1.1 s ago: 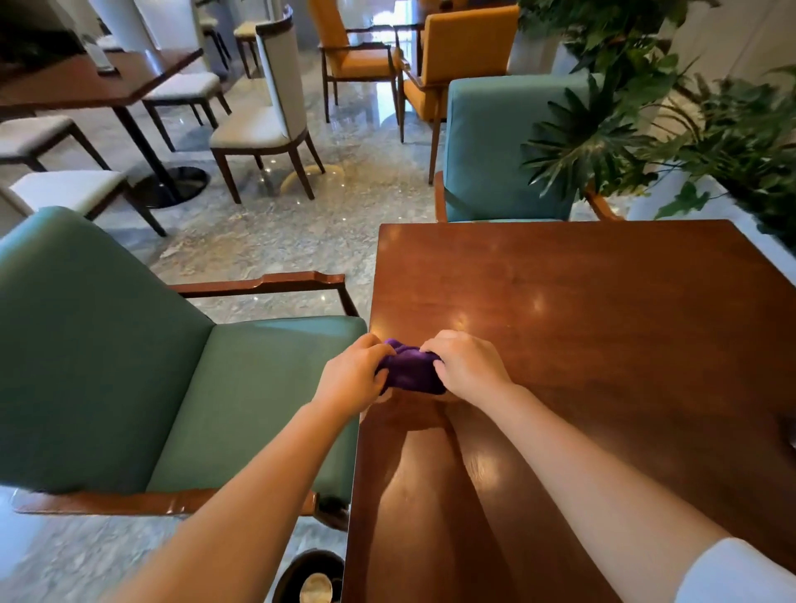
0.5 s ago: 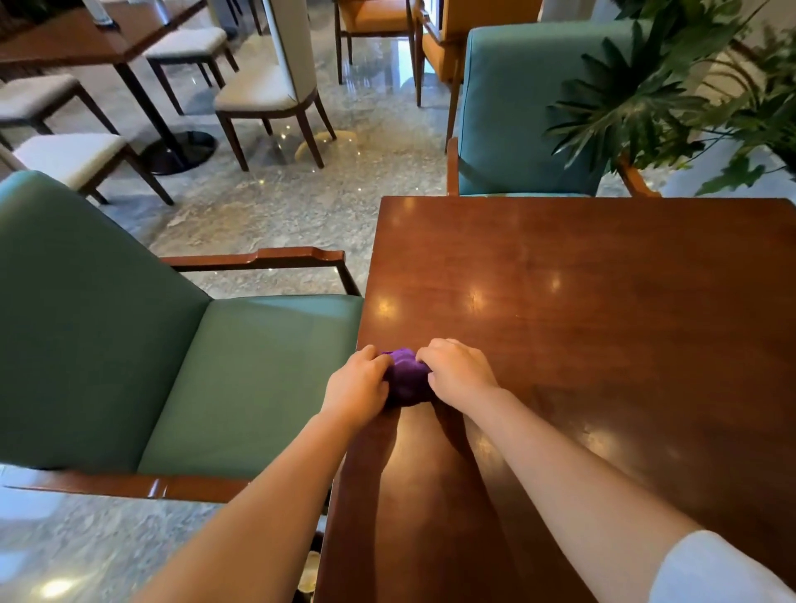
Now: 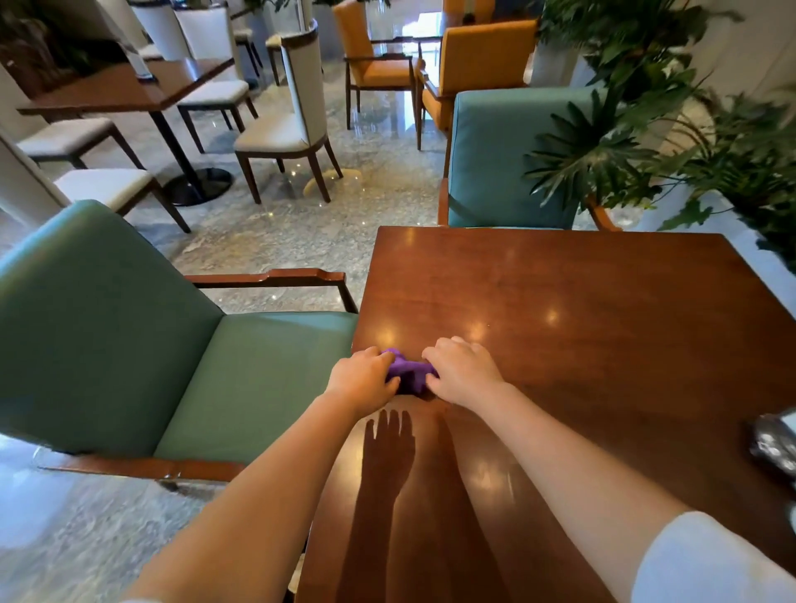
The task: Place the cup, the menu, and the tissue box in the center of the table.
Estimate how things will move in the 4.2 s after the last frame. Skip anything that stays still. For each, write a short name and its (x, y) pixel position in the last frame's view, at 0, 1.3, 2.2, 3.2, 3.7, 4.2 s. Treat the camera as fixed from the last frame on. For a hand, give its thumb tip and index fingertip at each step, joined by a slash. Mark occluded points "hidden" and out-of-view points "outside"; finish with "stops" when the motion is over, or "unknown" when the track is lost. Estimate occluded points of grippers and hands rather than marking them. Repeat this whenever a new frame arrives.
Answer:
white lidded cup: hidden outside outside (573, 399) (567, 392) (569, 390)
left hand: (397, 373)/(390, 360) (769, 543)/(741, 496) (697, 581)/(662, 518) stops
right hand: (425, 371)/(427, 361) outside outside (569, 395)/(549, 360) (575, 401)/(556, 361) (600, 406)/(591, 361)

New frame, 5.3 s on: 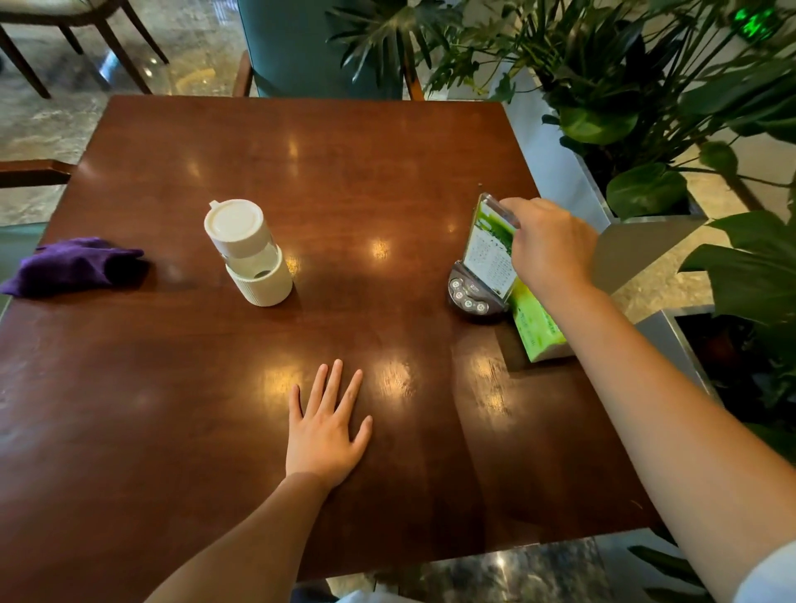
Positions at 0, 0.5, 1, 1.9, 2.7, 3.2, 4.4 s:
menu stand with black base: (488, 259) (367, 256) (325, 239) stops
green-yellow tissue pack: (542, 323) (542, 323) (542, 323) (542, 323) (548, 294) (489, 306) (426, 256)
right hand: (529, 224)/(503, 201) (385, 204)/(364, 200) (337, 187)/(318, 183) (344, 215)/(325, 172) (526, 320)/(564, 271) (485, 345)/(494, 279) (423, 287)/(400, 230)

